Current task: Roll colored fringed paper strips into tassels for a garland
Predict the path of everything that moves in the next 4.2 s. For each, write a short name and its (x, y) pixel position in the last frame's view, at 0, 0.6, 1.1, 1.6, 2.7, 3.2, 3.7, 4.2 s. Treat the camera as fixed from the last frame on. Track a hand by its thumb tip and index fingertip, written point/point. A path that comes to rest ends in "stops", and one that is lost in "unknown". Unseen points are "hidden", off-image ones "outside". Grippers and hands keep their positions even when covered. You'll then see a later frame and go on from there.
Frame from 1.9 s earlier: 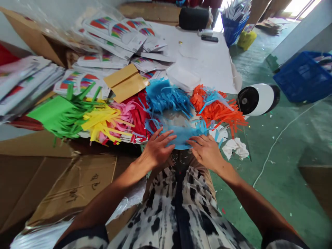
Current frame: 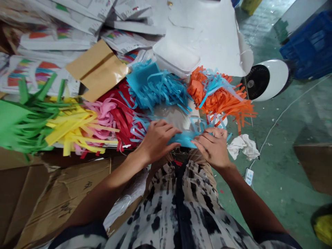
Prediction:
left hand: (180, 144)/(180, 134) (173, 137)/(168, 136) (173, 138)/(165, 137) (174, 135)/(177, 142) (176, 157)/(183, 145) (180, 163)/(184, 150) (178, 158)/(184, 150) (179, 149)/(179, 150)
right hand: (194, 141)/(194, 141) (195, 136)/(197, 138) (194, 138)/(196, 138) (197, 146)/(190, 136) (190, 152)/(183, 145) (187, 162)/(185, 147) (194, 156)/(191, 146) (195, 153)/(193, 148)

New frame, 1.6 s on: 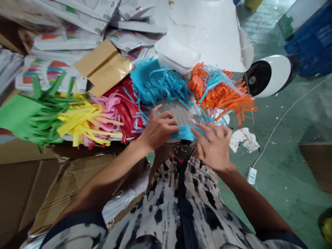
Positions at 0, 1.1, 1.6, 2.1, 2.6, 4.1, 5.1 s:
left hand: (175, 128)/(178, 135) (177, 149)/(183, 138) (181, 155)/(185, 142) (178, 150)/(184, 142) (180, 141)/(180, 142) (174, 132)/(175, 127) (181, 136)/(182, 137)
right hand: (197, 138)/(190, 129) (191, 144)/(183, 138) (188, 154)/(185, 140) (195, 148)/(191, 139) (196, 145)/(193, 141) (193, 131)/(198, 131) (196, 138)/(193, 136)

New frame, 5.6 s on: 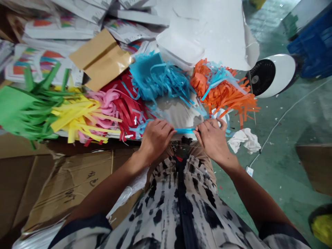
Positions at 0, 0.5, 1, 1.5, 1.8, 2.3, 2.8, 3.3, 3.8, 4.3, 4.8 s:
blue fringed paper sheet: (185, 130) (183, 131) (185, 131) (184, 132) (192, 132) (187, 130) (185, 130) (188, 130) (182, 140) (188, 164) (189, 174)
left hand: (176, 131)/(172, 132) (174, 129)/(169, 130) (177, 126)/(175, 125) (160, 130)/(169, 131) (183, 132)/(183, 133) (183, 130)/(180, 129) (177, 128)/(173, 130) (175, 133)/(186, 132) (178, 147)/(183, 144) (197, 170)/(194, 170) (197, 148)/(192, 143)
right hand: (195, 130)/(197, 131) (193, 128)/(197, 131) (195, 129)/(197, 130) (206, 139)/(197, 136) (203, 138)/(196, 137) (193, 130)/(194, 131) (193, 128)/(195, 131) (199, 132)/(191, 131) (188, 147)/(183, 144) (200, 154)/(195, 160) (196, 146)/(188, 129)

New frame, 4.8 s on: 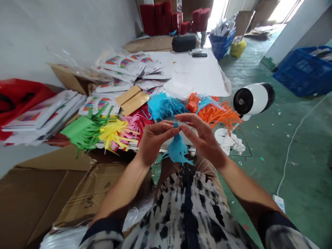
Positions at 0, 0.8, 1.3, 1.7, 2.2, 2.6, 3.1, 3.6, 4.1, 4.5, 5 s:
blue fringed paper sheet: (177, 146) (168, 143) (164, 139) (164, 140) (165, 142) (166, 143) (169, 149) (173, 147) (181, 150) (186, 159) (190, 141)
left hand: (180, 131)/(178, 130) (173, 127)/(173, 130) (164, 124)/(162, 123) (166, 126)/(166, 129) (165, 124)/(165, 126) (165, 124)/(165, 125) (171, 131)/(170, 132) (176, 139)/(171, 133) (184, 145)/(178, 144) (189, 146)/(189, 151) (188, 146)/(189, 152)
right hand: (179, 129)/(175, 122) (169, 121)/(171, 127) (181, 89)/(181, 88) (180, 94)/(179, 94) (184, 87)/(183, 89) (169, 107)/(169, 110) (171, 126)/(171, 129) (178, 133)/(178, 136) (187, 140)/(187, 143) (189, 143)/(190, 145) (194, 126)/(191, 131)

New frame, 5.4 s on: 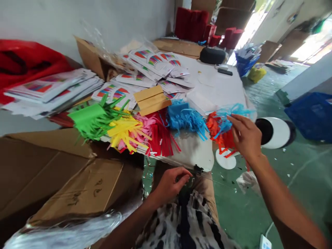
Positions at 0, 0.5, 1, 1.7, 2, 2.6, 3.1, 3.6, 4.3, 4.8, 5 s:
blue fringed paper sheet: (232, 116) (224, 122) stops
tan-gold folded paper stack: (152, 100) (152, 100) (149, 96) (125, 99) (126, 95) (123, 100) stops
red fringed paper sheet: hidden hidden hidden hidden hidden (151, 111) (155, 116) (157, 119) (159, 126) (158, 125) (155, 125)
left hand: (190, 175)/(193, 178) (157, 143)/(159, 136) (139, 118)/(143, 111) (125, 113)/(131, 104) (120, 100)/(127, 97) (148, 115)/(150, 110) (151, 116)/(153, 114) (153, 122)/(157, 117) (152, 127)/(155, 127) (153, 126)/(155, 125) (151, 127)/(152, 125)
right hand: (235, 126)/(228, 117) (185, 135)/(179, 132) (160, 101)/(158, 103) (141, 104)/(133, 96) (157, 100)/(154, 95) (154, 114)/(155, 113) (161, 115)/(159, 115) (177, 123)/(173, 115) (245, 177)/(244, 176) (174, 133)/(176, 131) (156, 125)/(158, 124)

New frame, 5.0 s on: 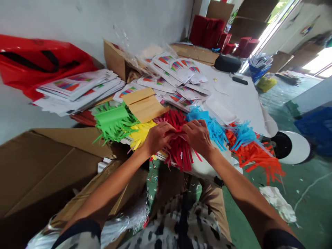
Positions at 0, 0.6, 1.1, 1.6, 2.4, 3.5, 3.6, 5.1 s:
red fringed paper sheet: (178, 132) (177, 130) (180, 130) (180, 130) (184, 125) (239, 164) stops
left hand: (175, 134)/(176, 132) (169, 130)/(169, 129) (170, 132)/(175, 129) (173, 131)/(174, 132) (170, 125)/(171, 125) (174, 132)/(174, 132) (173, 132)/(174, 132) (174, 136)/(176, 134)
right hand: (180, 132)/(181, 131) (188, 130)/(184, 131) (189, 131)/(185, 131) (189, 130)/(185, 130) (200, 119)/(196, 119) (187, 137)/(189, 132) (184, 135)/(185, 133) (183, 137)/(184, 131)

